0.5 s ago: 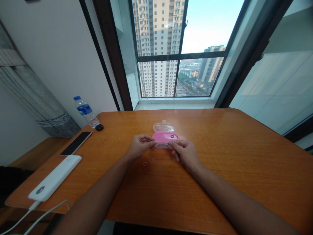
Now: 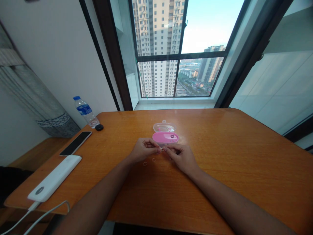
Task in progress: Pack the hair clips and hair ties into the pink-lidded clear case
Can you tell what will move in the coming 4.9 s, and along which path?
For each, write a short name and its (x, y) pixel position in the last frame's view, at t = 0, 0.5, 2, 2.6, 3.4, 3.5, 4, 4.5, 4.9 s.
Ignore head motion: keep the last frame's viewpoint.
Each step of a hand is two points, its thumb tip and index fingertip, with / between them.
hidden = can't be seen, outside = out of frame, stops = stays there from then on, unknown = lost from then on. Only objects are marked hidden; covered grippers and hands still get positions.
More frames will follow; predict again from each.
clear plastic case with hinged lid: (165, 144) (165, 144) (169, 151) (166, 148) stops
pink oval tray: (165, 138) (165, 138) (168, 144) (166, 140) stops
small pale hair tie: (145, 164) (145, 164) (145, 164) (145, 164) (145, 164) (145, 164) (149, 163) (153, 162) (155, 162)
left hand: (161, 151)/(157, 148) (162, 154)/(158, 150) (165, 154)/(159, 132) (161, 151)/(156, 131) (147, 157)/(146, 154) (146, 164)/(145, 159) (145, 163)/(145, 163) (151, 162)/(151, 161) (154, 164)/(155, 162)
right hand: (164, 149)/(162, 150) (164, 153)/(162, 152) (175, 140)/(173, 139) (178, 140)/(173, 135) (165, 167)/(153, 165) (165, 167)/(153, 167) (164, 165)/(157, 165) (161, 163)/(159, 160) (163, 164)/(162, 165)

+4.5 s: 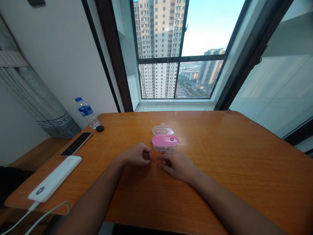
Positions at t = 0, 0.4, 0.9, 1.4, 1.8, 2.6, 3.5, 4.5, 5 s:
small pale hair tie: (152, 164) (155, 163) (158, 162) (158, 149) (158, 149) (161, 154) stops
small pale hair tie: (157, 164) (158, 166) (160, 161) (168, 148) (166, 150) (162, 154) (162, 152) (164, 150) (162, 152)
left hand: (151, 163)/(151, 163) (153, 166)/(154, 164) (157, 165)/(158, 161) (158, 152)/(154, 149) (158, 151)/(154, 148) (160, 157)/(156, 154) (161, 154)/(157, 151) stops
right hand: (161, 165)/(159, 161) (162, 166)/(161, 167) (161, 162)/(162, 163) (168, 148)/(169, 150) (166, 149)/(167, 151) (163, 155)/(163, 156) (163, 155)/(159, 151) (165, 152)/(161, 150) (165, 155)/(161, 149)

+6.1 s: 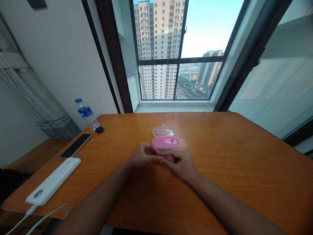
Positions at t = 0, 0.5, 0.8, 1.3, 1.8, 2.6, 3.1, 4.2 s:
small pale hair tie: (161, 158) (161, 156) (161, 154) (162, 155) (154, 142) hidden hidden hidden
left hand: (160, 161)/(158, 155) (160, 159)/(157, 154) (162, 158)/(162, 155) (161, 159)/(161, 157) (156, 143)/(154, 144) (153, 144)/(153, 143) (156, 147)/(153, 138) (162, 154)/(150, 131)
right hand: (161, 161)/(160, 157) (162, 159)/(162, 159) (163, 156)/(162, 156) (163, 157)/(162, 156) (169, 148)/(175, 133) (167, 154)/(169, 136) (166, 154)/(172, 133) (169, 154)/(172, 131)

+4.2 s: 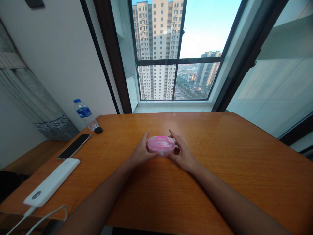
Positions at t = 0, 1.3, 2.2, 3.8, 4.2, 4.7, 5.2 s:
clear plastic case with hinged lid: (161, 148) (162, 149) (163, 147) (202, 132) stops
pink oval tray: (161, 144) (161, 145) (162, 144) (202, 128) stops
left hand: (161, 154)/(149, 131) (161, 156)/(159, 137) (162, 156)/(159, 136) (156, 151)/(153, 140) unknown
right hand: (168, 154)/(170, 131) (162, 156)/(164, 144) (164, 154)/(165, 143) (167, 154)/(168, 141) unknown

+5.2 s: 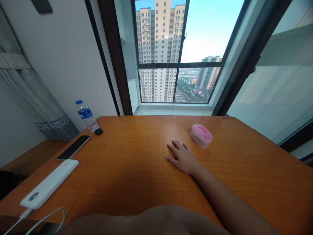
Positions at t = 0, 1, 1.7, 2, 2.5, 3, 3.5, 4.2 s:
clear plastic case with hinged lid: (201, 136) (201, 136) (201, 136) (201, 136) (199, 135) (174, 139) (159, 151) (159, 151)
pink oval tray: (202, 133) (202, 133) (202, 133) (202, 133) (200, 132) (175, 134) (159, 148) (158, 149)
left hand: (168, 223)/(167, 215) (149, 150)/(142, 154) (150, 152)/(143, 155) (150, 152)/(143, 155) (150, 153)/(143, 155) (152, 149)/(150, 148) (159, 159)/(156, 139) (163, 161)/(159, 143)
right hand: (167, 158)/(168, 145) (167, 158)/(168, 145) (167, 158)/(168, 146) (182, 142)/(183, 130) (199, 137)/(204, 131) (179, 141)/(178, 135) (168, 154)/(164, 146) (166, 158)/(162, 148)

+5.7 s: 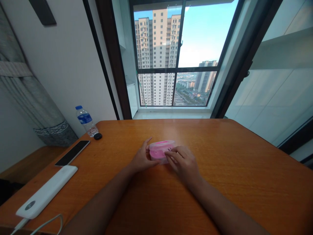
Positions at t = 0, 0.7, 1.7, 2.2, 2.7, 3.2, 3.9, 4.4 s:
clear plastic case with hinged lid: (162, 155) (163, 156) (164, 154) (168, 148) stops
pink oval tray: (161, 151) (163, 151) (154, 144) (146, 139) (150, 149) (153, 153) stops
small dark ring: hidden (170, 149) (162, 144) (153, 138) (155, 154) (157, 163) (157, 164) (158, 166)
left hand: (160, 163)/(152, 138) (159, 160)/(153, 138) (149, 146)/(149, 141) (140, 139)/(142, 136) (146, 145)/(147, 139) (153, 152)/(152, 141) (157, 155)/(156, 141) (154, 154)/(156, 141)
right hand: (169, 155)/(165, 154) (167, 155)/(169, 141) (167, 159)/(167, 140) (171, 154)/(170, 141) (165, 162)/(158, 156) (166, 166)/(159, 157) (165, 167)/(157, 160) (163, 165)/(157, 160)

